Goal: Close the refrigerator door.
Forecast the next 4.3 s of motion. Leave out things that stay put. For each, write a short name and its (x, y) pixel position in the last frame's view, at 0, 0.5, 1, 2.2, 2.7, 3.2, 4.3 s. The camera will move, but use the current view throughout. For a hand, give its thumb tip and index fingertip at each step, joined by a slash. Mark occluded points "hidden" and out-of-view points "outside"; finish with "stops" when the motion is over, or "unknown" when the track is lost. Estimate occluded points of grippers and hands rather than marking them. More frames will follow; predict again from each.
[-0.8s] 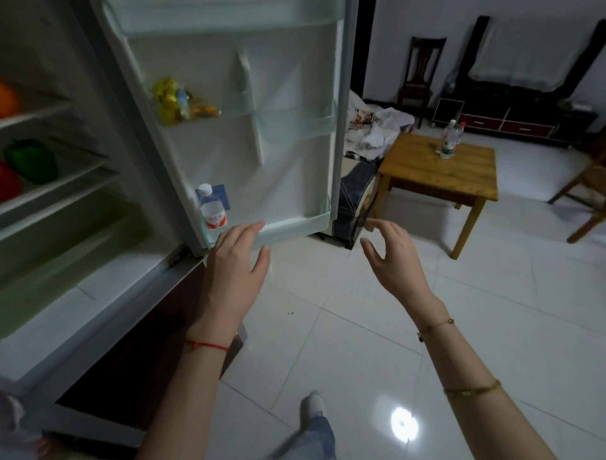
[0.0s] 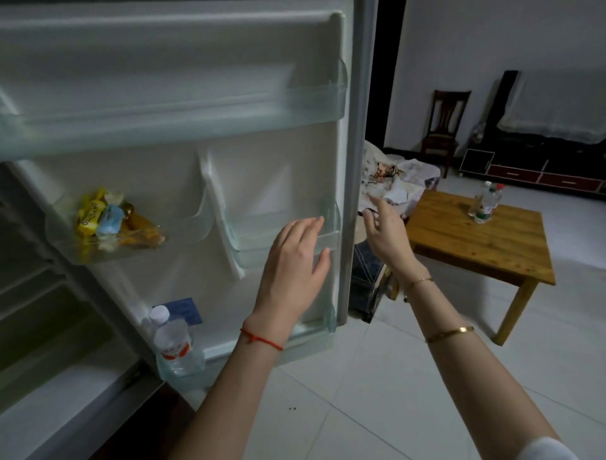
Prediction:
dark red refrigerator door with white inner shelves: (213, 180) (202, 183) (211, 208) (11, 383) outside outside outside
left hand: (324, 246)/(319, 214) (344, 244)/(336, 227) (395, 287)/(378, 256) outside unknown
right hand: (364, 210)/(370, 197) (363, 198)/(360, 187) (387, 221)/(381, 201) outside unknown

